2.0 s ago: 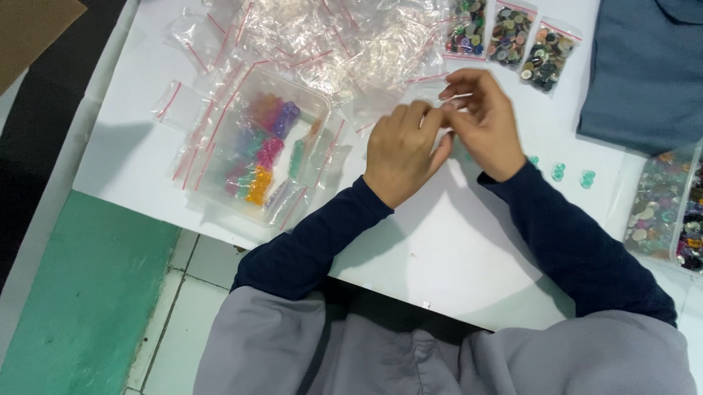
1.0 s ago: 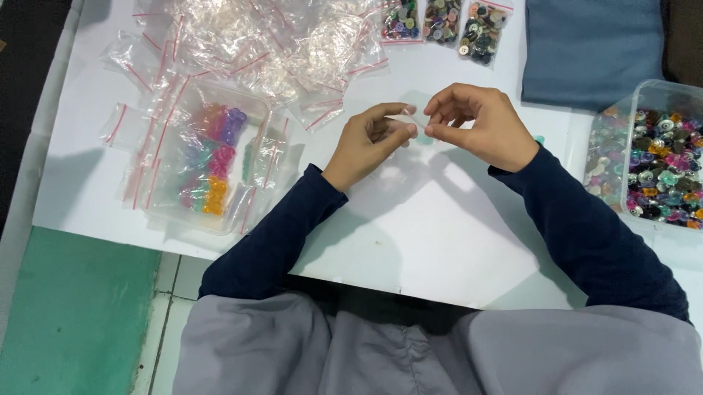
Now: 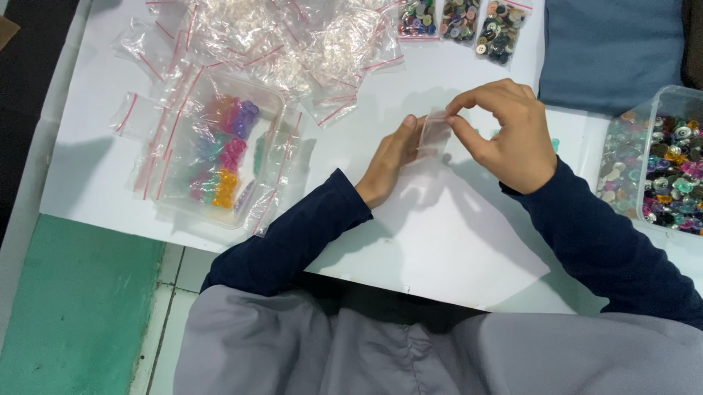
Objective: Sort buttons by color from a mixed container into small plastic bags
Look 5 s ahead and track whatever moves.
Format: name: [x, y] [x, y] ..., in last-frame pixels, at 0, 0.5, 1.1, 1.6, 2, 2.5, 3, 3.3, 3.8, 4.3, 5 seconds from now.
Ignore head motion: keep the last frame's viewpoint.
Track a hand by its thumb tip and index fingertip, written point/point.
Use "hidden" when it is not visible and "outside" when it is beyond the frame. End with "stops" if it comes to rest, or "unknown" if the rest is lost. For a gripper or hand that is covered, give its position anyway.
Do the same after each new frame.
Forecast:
small clear zip bag: [433, 137] [438, 148] [441, 145] [393, 115] [399, 120] [429, 145] [431, 149] [430, 156] [422, 132] [434, 139] [466, 142]
teal button pair: [437, 138] [437, 138] [437, 138] [437, 138] [441, 127] [445, 116] [433, 158] [432, 164] [424, 143] [441, 161] hidden
teal button pair: [476, 137] [476, 137] [476, 137] [476, 137] [476, 137] [476, 137] [476, 137] [476, 137] [476, 137] [499, 122] hidden
left hand: [412, 113]/[446, 114] [435, 138]/[456, 147] [431, 137]/[449, 115] [371, 93]/[407, 89] [376, 93]/[413, 93] [422, 114]/[454, 130] [425, 116]/[458, 134] [431, 125]/[456, 148] [408, 110]/[432, 90] [425, 118]/[456, 114] [461, 117]/[488, 112]
right hand: [455, 116]/[452, 115] [454, 127]/[455, 137] [468, 124]/[452, 141] [443, 133]/[433, 116] [441, 128]/[435, 123] [448, 123]/[441, 105] [440, 129]/[439, 130] [443, 131]/[450, 143] [471, 140]/[462, 111] [484, 127]/[485, 119] [489, 119]/[489, 106]

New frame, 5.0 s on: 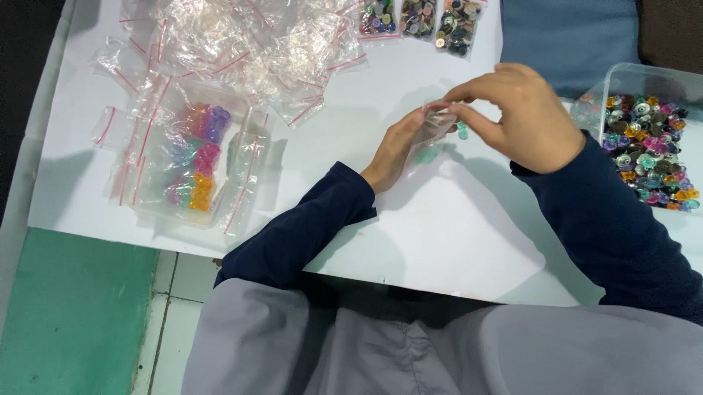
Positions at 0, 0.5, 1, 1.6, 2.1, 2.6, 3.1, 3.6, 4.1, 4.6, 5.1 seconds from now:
small clear zip bag: [429, 136] [417, 136] [421, 140] [423, 145] [424, 144] [411, 129] [416, 137] [421, 148] [414, 135] [417, 140] [421, 145]
teal button pair: [462, 131] [459, 127] [464, 88] [439, 115] hidden hidden hidden hidden hidden hidden hidden
teal button pair: [486, 129] [486, 129] [486, 129] [486, 129] [486, 129] [487, 126] [474, 96] hidden hidden hidden hidden
teal button pair: hidden hidden hidden hidden hidden hidden hidden hidden hidden [479, 96] [444, 115]
left hand: [422, 112]/[451, 105] [400, 92]/[439, 98] [417, 106]/[448, 110] [424, 115]/[453, 120] [425, 114]/[454, 119] [392, 91]/[431, 98] [410, 99]/[448, 111] [421, 114]/[458, 127] [405, 96]/[443, 111] [412, 100]/[451, 117] [420, 109]/[457, 125]
right hand: [447, 111]/[447, 99] [461, 136]/[458, 120] [463, 94]/[462, 74] [447, 119]/[441, 111] [452, 131]/[451, 128] [485, 128]/[482, 109] [468, 102]/[471, 91] [447, 117]/[438, 115] [512, 121]/[516, 101] [476, 103]/[478, 92] [451, 115]/[440, 108]

